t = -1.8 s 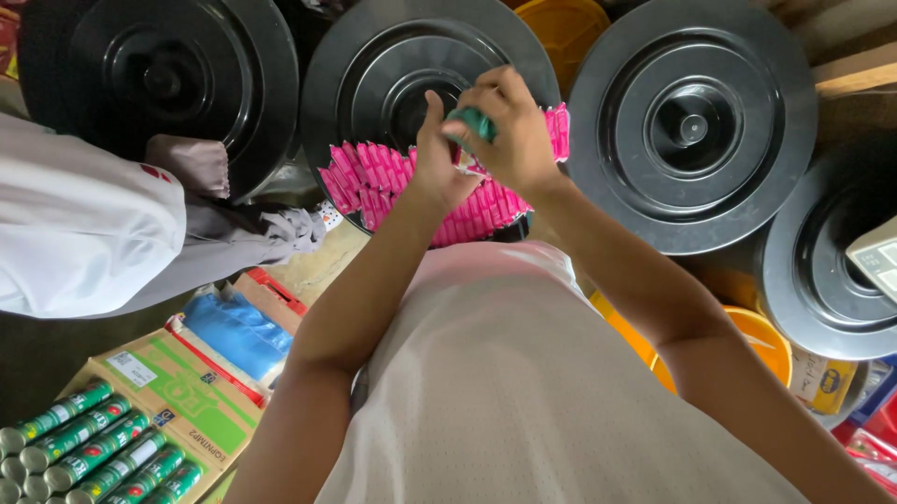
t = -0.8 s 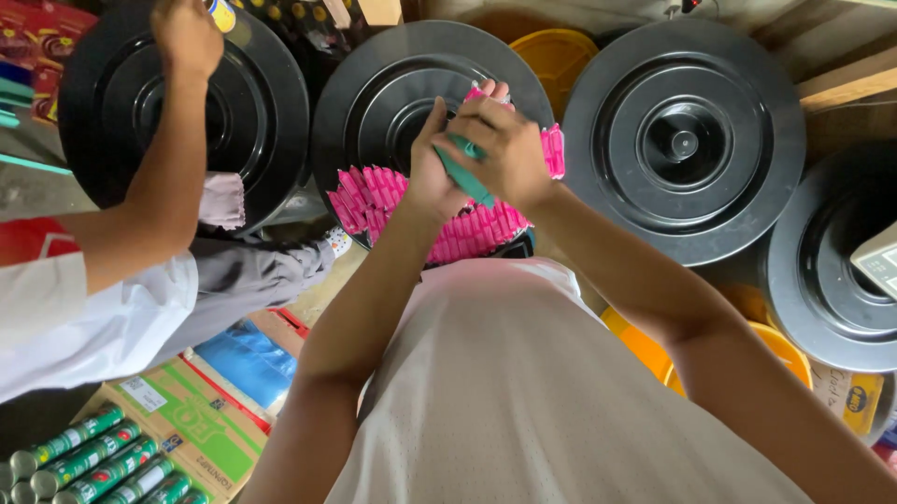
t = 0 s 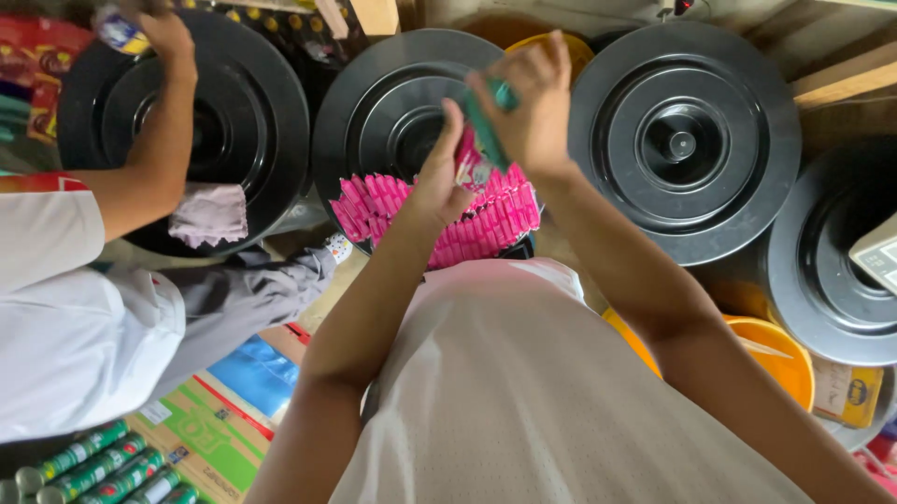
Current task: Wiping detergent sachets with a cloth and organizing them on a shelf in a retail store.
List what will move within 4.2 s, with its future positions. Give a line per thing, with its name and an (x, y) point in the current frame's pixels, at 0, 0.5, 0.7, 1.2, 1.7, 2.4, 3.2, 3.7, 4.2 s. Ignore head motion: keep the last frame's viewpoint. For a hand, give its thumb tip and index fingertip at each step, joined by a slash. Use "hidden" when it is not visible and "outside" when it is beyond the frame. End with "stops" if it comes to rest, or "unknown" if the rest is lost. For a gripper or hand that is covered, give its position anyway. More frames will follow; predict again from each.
green cloth: (486, 119) (555, 111) (502, 138) (471, 164) (496, 118) (492, 149) (479, 204) stops
pink Surf detergent sachet: (469, 154) (474, 133) (473, 117) (506, 83) (471, 149) (420, 170) (480, 120) outside hidden
left hand: (451, 105)/(499, 107) (465, 118)/(482, 89) (468, 96)/(510, 85) (480, 101)/(519, 80) (459, 119)/(487, 111) (413, 149)/(428, 130) (465, 118)/(474, 95) outside outside
right hand: (468, 92)/(482, 85) (579, 55)/(566, 74) (517, 83)/(522, 89) (459, 136)/(471, 117) (480, 97)/(491, 88) (486, 115)/(494, 115) (491, 97)/(484, 59) outside unknown

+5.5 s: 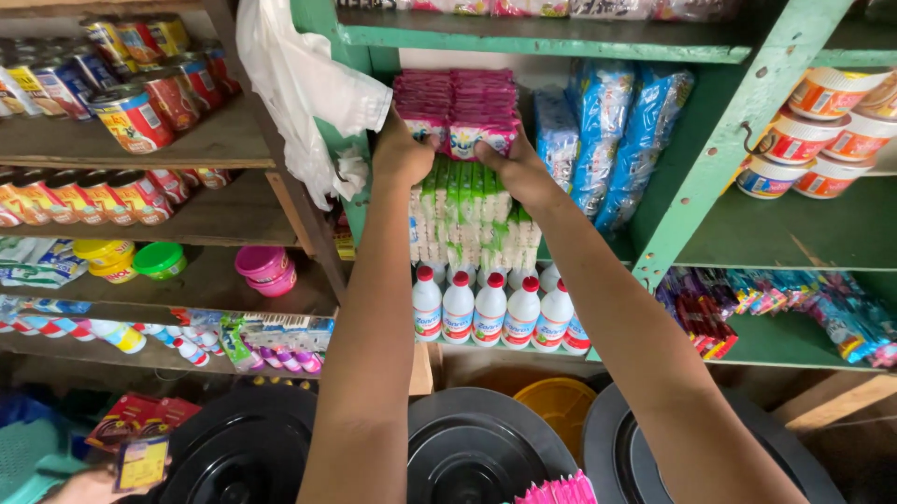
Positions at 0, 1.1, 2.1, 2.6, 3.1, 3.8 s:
green cloth: outside outside (542, 483) (722, 503) (689, 457) (562, 407)
pink Surf detergent sachet: hidden hidden (589, 434) (586, 433) (605, 416) (557, 434)
left hand: (437, 139)/(392, 92) (465, 372)/(465, 348) outside/(498, 470) (598, 467)/(590, 425) (620, 440)/(581, 397) (525, 394)/(551, 390)
right hand: (476, 146)/(495, 102) (550, 432)/(546, 407) (550, 484)/(547, 462) (731, 475)/(707, 480) (688, 425)/(671, 441) (548, 397)/(557, 381)

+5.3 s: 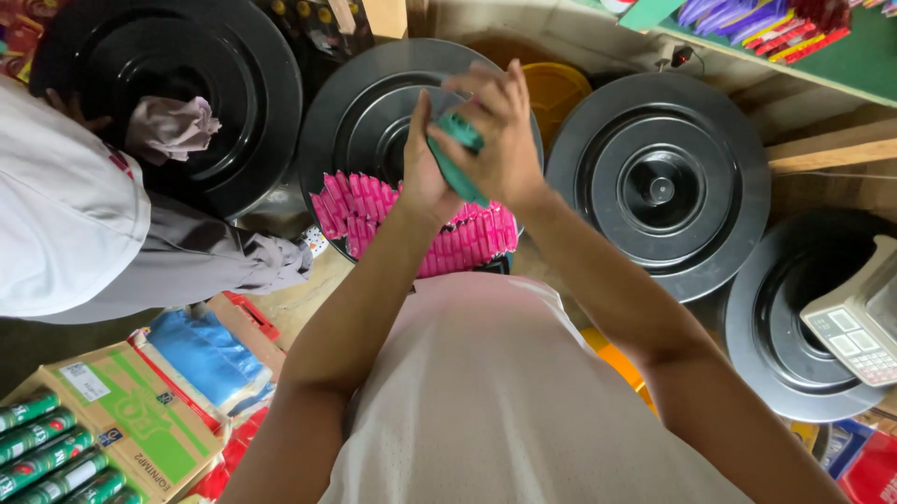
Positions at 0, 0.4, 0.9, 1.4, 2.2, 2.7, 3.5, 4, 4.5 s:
green cloth: (455, 154) (503, 134) (646, 104) (640, 101) (545, 141) (501, 162) (474, 266) stops
pink Surf detergent sachet: hidden (468, 156) (495, 131) (491, 145) (449, 147) (424, 148) (459, 120) outside outside
left hand: (419, 97)/(483, 95) (435, 89)/(503, 89) (493, 106)/(513, 80) (491, 97)/(540, 96) (459, 107)/(508, 101) (387, 124)/(440, 119) (464, 134)/(455, 94) outside outside
right hand: (438, 128)/(455, 115) (474, 102)/(497, 90) (611, 59)/(570, 39) (550, 76)/(554, 78) (480, 112)/(496, 98) (502, 126)/(501, 140) (486, 148)/(470, 142) outside outside

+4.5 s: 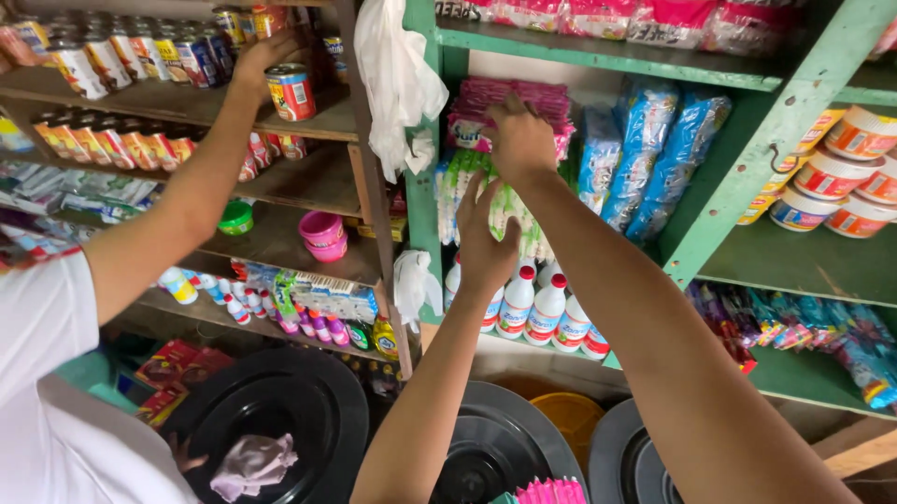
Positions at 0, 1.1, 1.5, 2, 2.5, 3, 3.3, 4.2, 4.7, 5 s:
green cloth: (503, 500) (496, 503) (503, 480) (602, 472) outside (657, 441) (591, 415) (511, 423) (517, 397) (510, 408)
pink Surf detergent sachet: (540, 140) (521, 130) stops
pink Surf detergent sachet: hidden (581, 443) (581, 443) (581, 443) (593, 437) (603, 412) (570, 417) (513, 388) (505, 423) (499, 431)
left hand: (512, 221)/(498, 180) (464, 499)/(461, 462) outside/(481, 492) (527, 491)/(526, 453) (583, 463)/(587, 428) (596, 461)/(570, 411) (546, 418)/(564, 404) (485, 387)/(526, 379) (480, 395)/(511, 392) (480, 394)/(509, 391)
right hand: (487, 139)/(488, 122) outside/(501, 477) (503, 485)/(520, 466) (607, 478)/(615, 463) outside (663, 422)/(637, 431) (584, 405)/(584, 401) (496, 418)/(505, 401) (500, 394)/(514, 386) (496, 409)/(505, 393)

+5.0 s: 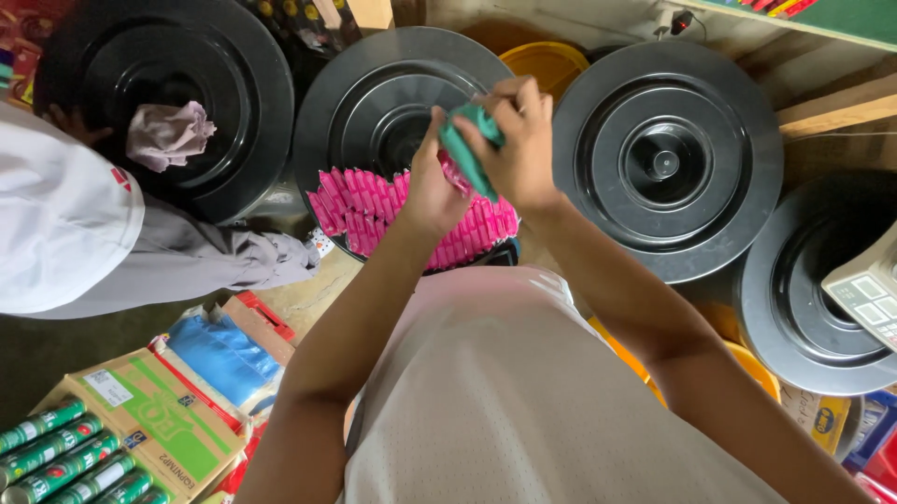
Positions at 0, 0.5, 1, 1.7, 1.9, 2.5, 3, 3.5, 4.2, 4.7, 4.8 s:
green cloth: (469, 144) (553, 123) (487, 128) (491, 118) (487, 157) (464, 221) stops
pink Surf detergent sachet: (453, 169) (483, 135) (461, 144) (450, 150) (427, 165) (445, 159) outside outside outside outside outside
left hand: (435, 112)/(476, 108) (473, 119)/(481, 87) (459, 109)/(492, 102) (432, 120)/(463, 121) (400, 129)/(445, 129) (434, 156)/(431, 152) outside unknown
right hand: (454, 134)/(469, 112) (582, 82)/(564, 92) (488, 95)/(516, 85) (485, 92)/(506, 84) (483, 125)/(496, 133) (459, 173)/(450, 161) outside outside outside unknown

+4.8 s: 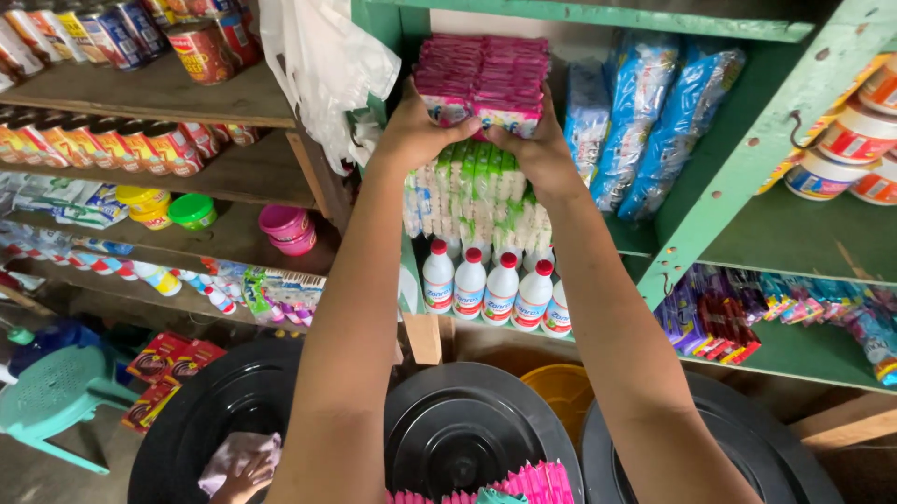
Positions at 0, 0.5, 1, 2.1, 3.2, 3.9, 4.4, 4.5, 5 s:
green cloth: (498, 497) (498, 497) hidden outside outside (652, 439) (585, 424) (601, 399) (539, 411)
pink Surf detergent sachet: (505, 120) (506, 131) (514, 142) (507, 132) hidden hidden hidden hidden hidden
pink Surf detergent sachet: hidden hidden hidden (553, 482) (575, 450) (595, 427) (567, 444) (583, 437) (527, 432)
pink Surf detergent sachet: (443, 111) (446, 116) (459, 125) (443, 120) hidden hidden hidden hidden hidden
left hand: (478, 125)/(442, 68) (492, 130)/(455, 89) (499, 140)/(465, 85) (406, 353)/(438, 357) (591, 473)/(575, 425) (607, 452)/(587, 401) (548, 406)/(585, 393) (549, 408)/(589, 400) (504, 393)/(543, 390)
right hand: (488, 131)/(519, 71) (543, 87)/(519, 81) (573, 79)/(524, 75) outside/(490, 480) (671, 487)/(660, 489) (661, 425)/(648, 417) (586, 417)/(591, 392) (592, 391)/(599, 373) (539, 409)/(546, 386)

